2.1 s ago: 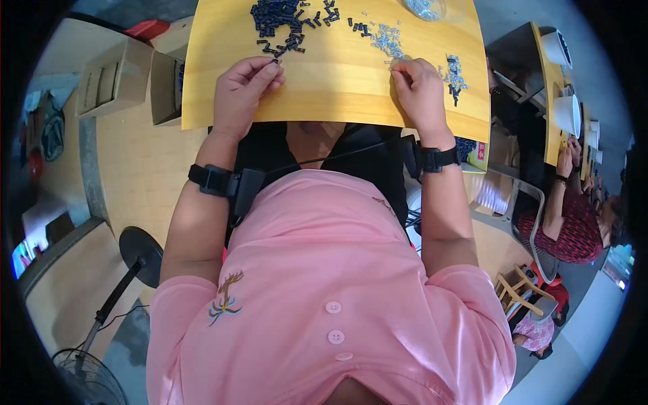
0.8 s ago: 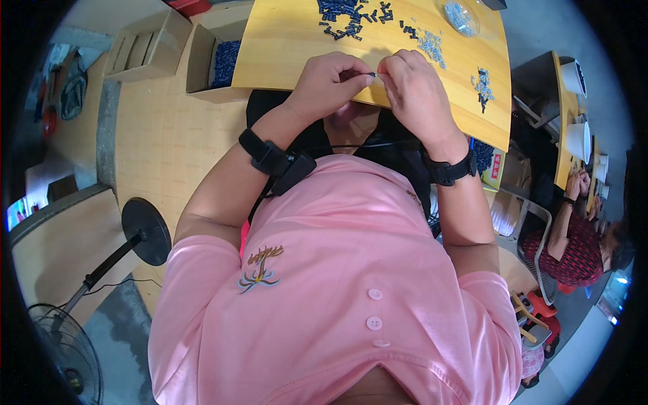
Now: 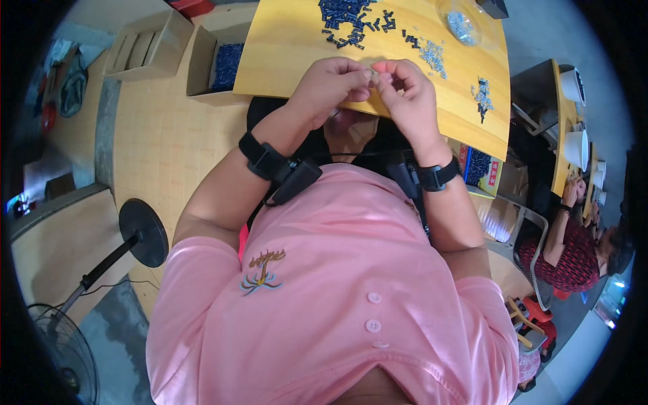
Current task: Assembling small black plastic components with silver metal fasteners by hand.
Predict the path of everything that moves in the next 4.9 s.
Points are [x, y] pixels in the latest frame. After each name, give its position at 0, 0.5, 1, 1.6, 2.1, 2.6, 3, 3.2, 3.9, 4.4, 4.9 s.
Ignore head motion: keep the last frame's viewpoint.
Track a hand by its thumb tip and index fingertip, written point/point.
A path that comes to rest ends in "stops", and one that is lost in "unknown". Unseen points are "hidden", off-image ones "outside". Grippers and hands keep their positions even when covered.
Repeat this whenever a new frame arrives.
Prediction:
small black plastic component: hidden hidden hidden [351, 66] [351, 68] [362, 73] [355, 65] [356, 64] [357, 65] [360, 67] [373, 66]
small silver metal fastener: [374, 72] [370, 73] [361, 75] [354, 69] [355, 71] [365, 74] [358, 67] [358, 66] [359, 67] hidden hidden
small black plastic component: hidden hidden hidden [362, 47] [366, 49] [369, 73] [377, 74] [376, 70] [372, 65] [368, 79] [378, 73]
left hand: [369, 74]/[371, 76] [364, 73]/[370, 79] [355, 71]/[360, 75] [348, 67]/[353, 70] [348, 68]/[353, 71] [358, 75]/[361, 75] [351, 64]/[355, 66] [352, 63]/[356, 65] [352, 66]/[356, 68] [356, 67]/[359, 69] [371, 72]/[370, 69]
right hand: [376, 80]/[377, 72] [371, 83]/[375, 70] [360, 82]/[362, 71] [370, 51]/[372, 46] [372, 54]/[376, 55] [384, 70]/[381, 64] [385, 76]/[385, 67] [386, 75]/[383, 65] [375, 72]/[381, 66] [377, 84]/[380, 77] [385, 73]/[386, 70]

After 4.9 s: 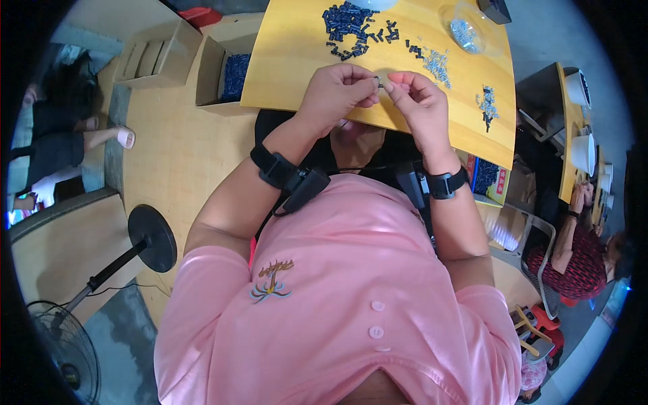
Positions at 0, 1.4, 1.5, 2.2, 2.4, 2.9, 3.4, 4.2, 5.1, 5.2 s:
small black plastic component: [377, 78] [384, 81] [384, 82] [378, 81] [378, 80] [382, 76] [377, 81] [377, 80] [384, 105] [385, 107]
small black plastic component: [382, 85] [389, 80] [389, 81] [383, 82] [383, 80] [386, 76] [382, 80] [380, 78] [385, 107] [386, 109]
left hand: [375, 84]/[374, 81] [380, 85]/[382, 84] [380, 85]/[381, 83] [376, 86]/[376, 84] [376, 86]/[376, 85] [379, 83]/[381, 82] [377, 85]/[380, 85] [372, 81]/[377, 86] [380, 108]/[385, 120] [381, 109]/[386, 120]
right hand: [388, 85]/[390, 81] [396, 84]/[395, 76] [396, 84]/[395, 76] [389, 82]/[385, 73] [387, 81]/[383, 73] [394, 79]/[389, 68] [387, 81]/[381, 72] [379, 98]/[380, 70] [383, 121]/[397, 112] [384, 122]/[399, 114]

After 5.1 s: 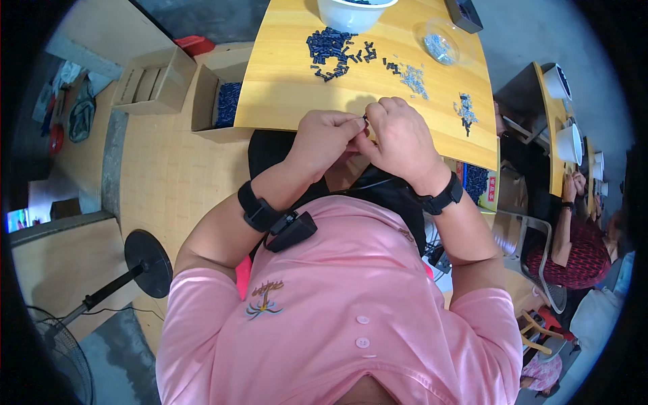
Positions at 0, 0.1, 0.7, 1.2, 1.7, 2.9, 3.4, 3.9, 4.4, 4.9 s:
left hand: [361, 121]/[367, 133] [363, 122]/[368, 133] [356, 125]/[360, 129] [363, 112]/[370, 116] [353, 132]/[358, 139] [226, 75]/[230, 71] [315, 92]/[317, 88] stops
right hand: [365, 132]/[377, 123] [365, 134]/[379, 125] [358, 137]/[371, 129] [365, 121]/[377, 114] [361, 141]/[372, 130] [382, 132]/[384, 116] [380, 116]/[383, 110] [352, 59]/[355, 59] [353, 61]/[353, 60] [356, 64]/[359, 61]

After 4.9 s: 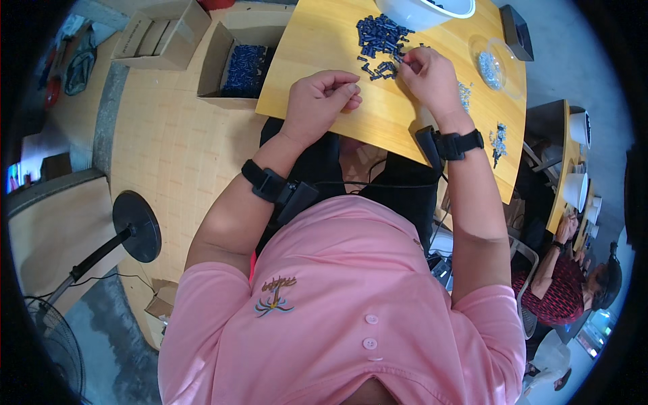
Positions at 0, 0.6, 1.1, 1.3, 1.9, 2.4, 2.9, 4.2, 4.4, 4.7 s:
small black plastic component: [401, 61] [401, 104] [409, 122] [407, 118] [406, 116] [410, 118] [410, 126] [420, 120] [414, 118] [404, 127]
left hand: [353, 87]/[357, 80] [392, 100]/[393, 94] [400, 120]/[405, 111] [398, 117]/[403, 109] [406, 127]/[411, 109] [411, 131]/[417, 115] [406, 133]/[410, 119] [413, 120]/[414, 117] [408, 116]/[410, 117] [400, 120]/[401, 123]
right hand: [406, 65]/[409, 62] [406, 111]/[408, 101] [419, 122]/[421, 118] [419, 124]/[421, 119] [414, 131]/[417, 125] [413, 137]/[420, 130] [417, 136]/[422, 131] [425, 135]/[431, 124] [415, 135]/[424, 124] [408, 136]/[417, 127]

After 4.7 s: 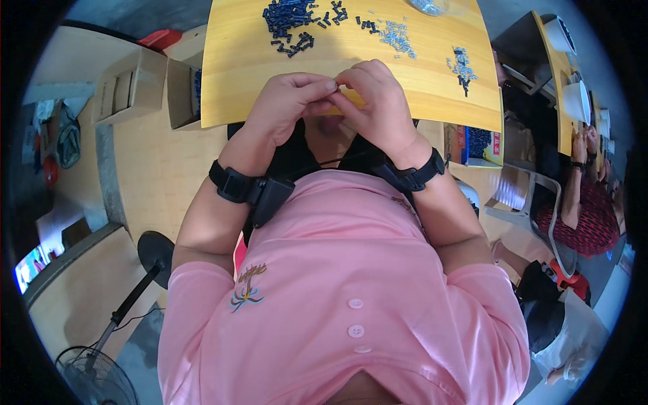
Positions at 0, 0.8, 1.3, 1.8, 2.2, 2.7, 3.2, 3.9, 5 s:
small black plastic component: [337, 87] [329, 80] [343, 86] [340, 87] [329, 81] [317, 74] [311, 70] [312, 70] [334, 77]
small silver metal fastener: hidden hidden [346, 83] [338, 90] [328, 80] [318, 71] [314, 71] [316, 71] [337, 74]
small black plastic component: hidden hidden hidden hidden hidden hidden [340, 19] [351, 51] [340, 69]
left hand: [330, 82]/[336, 85] [323, 83]/[328, 83] [337, 93]/[342, 88] [340, 94]/[341, 90] [333, 91]/[333, 88] [312, 75]/[315, 76] [307, 73]/[311, 72] [309, 75]/[313, 73] [325, 83]/[332, 81]
right hand: [343, 94]/[347, 81] [398, 59]/[400, 54] [352, 86]/[351, 81] [353, 95]/[345, 90] [341, 105]/[324, 83] [335, 79]/[326, 54] [343, 20]/[343, 15] [352, 49]/[353, 43] [343, 74]/[341, 62]

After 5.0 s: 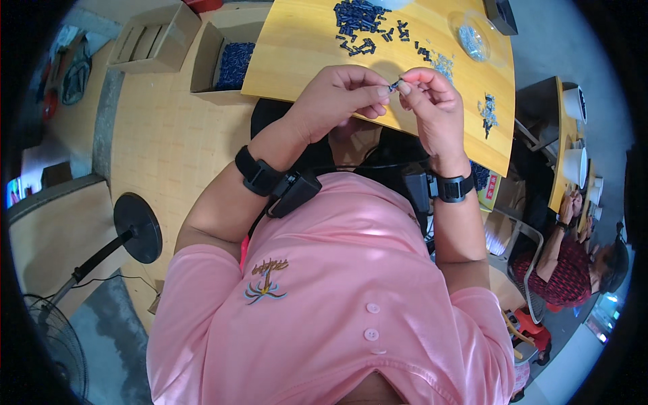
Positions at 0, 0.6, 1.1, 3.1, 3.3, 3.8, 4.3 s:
left hand: [384, 90]/[386, 90] [389, 94]/[387, 88] [389, 92]/[387, 84] [391, 87]/[395, 95] [392, 91]/[396, 99] [386, 113]/[386, 119] [387, 130]/[385, 133]
right hand: [401, 88]/[402, 76] [406, 88]/[411, 78] [408, 87]/[407, 74] [393, 99]/[399, 80] [392, 102]/[398, 84] [390, 123]/[404, 119] [390, 142]/[402, 137]

